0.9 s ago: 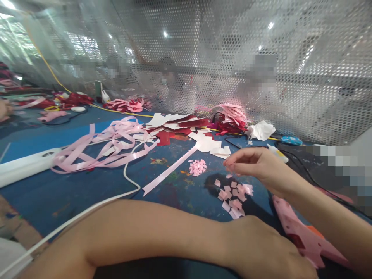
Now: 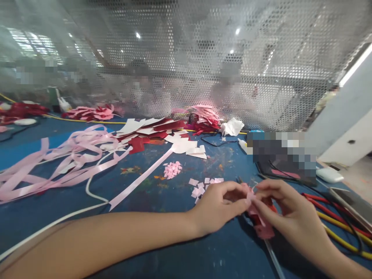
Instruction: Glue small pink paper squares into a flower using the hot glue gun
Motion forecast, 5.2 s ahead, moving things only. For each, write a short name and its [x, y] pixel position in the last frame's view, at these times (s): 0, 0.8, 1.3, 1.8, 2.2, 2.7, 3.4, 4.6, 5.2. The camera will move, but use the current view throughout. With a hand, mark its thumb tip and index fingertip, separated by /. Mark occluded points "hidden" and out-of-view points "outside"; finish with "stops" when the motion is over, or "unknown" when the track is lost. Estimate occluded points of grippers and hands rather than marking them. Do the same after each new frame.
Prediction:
pink hot glue gun: [260, 215] [282, 212] [295, 240] [290, 236] [270, 199] [263, 195] stops
small pink square: [250, 197] [234, 181] [238, 183] [239, 183] [241, 185] [262, 218] [263, 217] [264, 218] [265, 219]
left hand: [255, 203]/[254, 202] [234, 180]/[234, 182] [237, 183]/[238, 184] [238, 183]/[239, 185] [239, 185]/[240, 187] [271, 221]/[259, 221] [269, 217]/[261, 219] [262, 224]/[268, 228] [260, 221]/[263, 223]
right hand: [253, 199]/[255, 191] [287, 217]/[276, 201] [289, 226]/[282, 229] [288, 222]/[293, 236] [278, 208]/[273, 195] [273, 226]/[271, 228] [275, 226]/[270, 226] [274, 225]/[281, 220] [272, 226]/[279, 222]

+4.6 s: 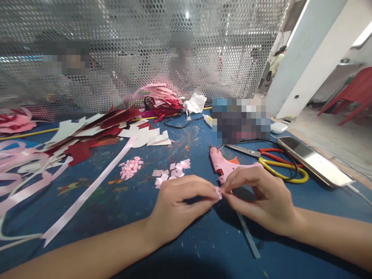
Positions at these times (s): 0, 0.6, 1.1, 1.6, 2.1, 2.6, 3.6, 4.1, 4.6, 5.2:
small pink square: [219, 192] [219, 193] [220, 202] [225, 223] [230, 232] hidden hidden [125, 155] [137, 171] hidden
left hand: [217, 199]/[221, 201] [215, 196]/[217, 198] [215, 204]/[210, 205] unknown
right hand: [228, 194]/[231, 190] [227, 196]/[229, 192] [229, 202]/[229, 205] [237, 248]/[243, 252] [239, 254]/[233, 249] [227, 196]/[239, 204] [237, 207]/[224, 212] [128, 156]/[125, 154] [140, 169]/[136, 170] [133, 169]/[118, 173]

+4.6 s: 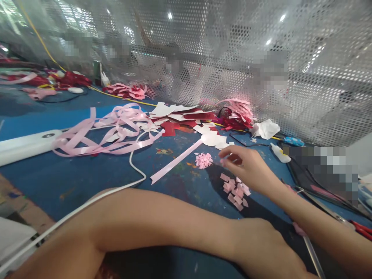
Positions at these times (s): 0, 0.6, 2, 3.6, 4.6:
small pink square: hidden hidden [239, 173] [293, 207] [294, 209]
left hand: outside outside outside [304, 206]/[293, 205] [301, 209]/[292, 207]
right hand: [227, 161]/[221, 160] [221, 159]/[207, 155] [243, 168]/[240, 172] [338, 232]/[345, 220] outside

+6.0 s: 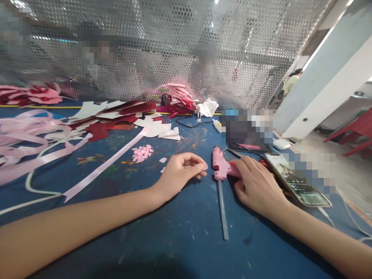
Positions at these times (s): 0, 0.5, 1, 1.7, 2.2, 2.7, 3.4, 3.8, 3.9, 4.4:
pink hot glue gun: [221, 165] [232, 173] [239, 183] [243, 203] [241, 200] [234, 172] [224, 170] stops
small pink square: [205, 168] [204, 166] [203, 164] [203, 165] [203, 166] [204, 166] [220, 191] [221, 188] stops
left hand: [207, 165]/[206, 167] [208, 166]/[204, 168] [207, 164]/[203, 165] [204, 164]/[204, 165] [205, 164]/[204, 165] [208, 166]/[205, 167] [222, 193]/[220, 190] [222, 189]/[220, 188] [221, 190]/[220, 185] [222, 190]/[218, 182]
right hand: [239, 179]/[230, 164] [239, 182]/[238, 171] [239, 188]/[236, 177] [242, 190]/[239, 197] [239, 189]/[240, 197] [237, 181]/[239, 172] [227, 193]/[221, 191] [226, 191]/[223, 193] stops

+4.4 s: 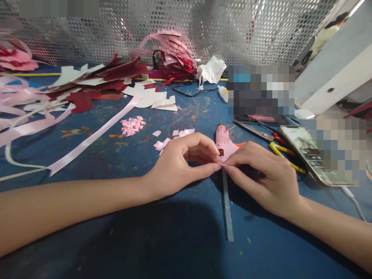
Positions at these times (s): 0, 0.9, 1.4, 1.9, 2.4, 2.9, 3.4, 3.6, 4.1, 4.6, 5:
small pink square: [221, 164] [222, 176] [222, 178] [221, 179] [221, 181] [221, 161] [222, 163] [222, 164] [141, 128] hidden hidden
left hand: [221, 168]/[216, 158] [214, 177]/[202, 167] [212, 176]/[202, 177] [210, 177]/[200, 178] [211, 178]/[199, 181] [221, 163]/[198, 150] [222, 169]/[210, 154] [221, 169]/[210, 157] [140, 134]/[140, 129] [138, 127]/[142, 121] [138, 126]/[144, 121]
right hand: [228, 167]/[226, 171] [224, 177]/[229, 182] [224, 178]/[227, 185] [223, 179]/[227, 185] [223, 179]/[227, 186] [226, 169]/[225, 158] [227, 166]/[228, 171] [227, 168]/[228, 172] [233, 182]/[233, 183] stops

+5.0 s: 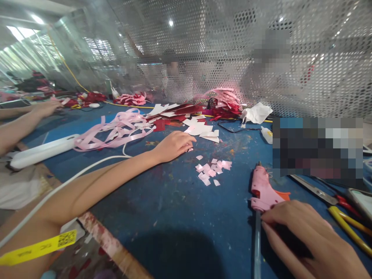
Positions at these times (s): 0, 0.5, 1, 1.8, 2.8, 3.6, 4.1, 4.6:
pink hot glue gun: [264, 191] [264, 191] [264, 191] [273, 212] [285, 232] [281, 223] [279, 205] [261, 181]
small pink square: hidden hidden hidden [215, 173] [238, 165] [241, 169] [241, 169] [254, 210]
left hand: [191, 146]/[195, 143] [195, 149]/[196, 142] [200, 157]/[202, 155] [216, 175]/[214, 174] [238, 164]/[240, 164] [240, 169]/[242, 169] [240, 169]/[241, 169] [253, 209]/[252, 206]
right hand: [270, 228]/[268, 228] [267, 227]/[266, 226] [268, 226]/[265, 222] [296, 228]/[277, 204] [290, 220]/[278, 214] [286, 215]/[281, 218] [282, 205]/[285, 210] [268, 217]/[258, 205]

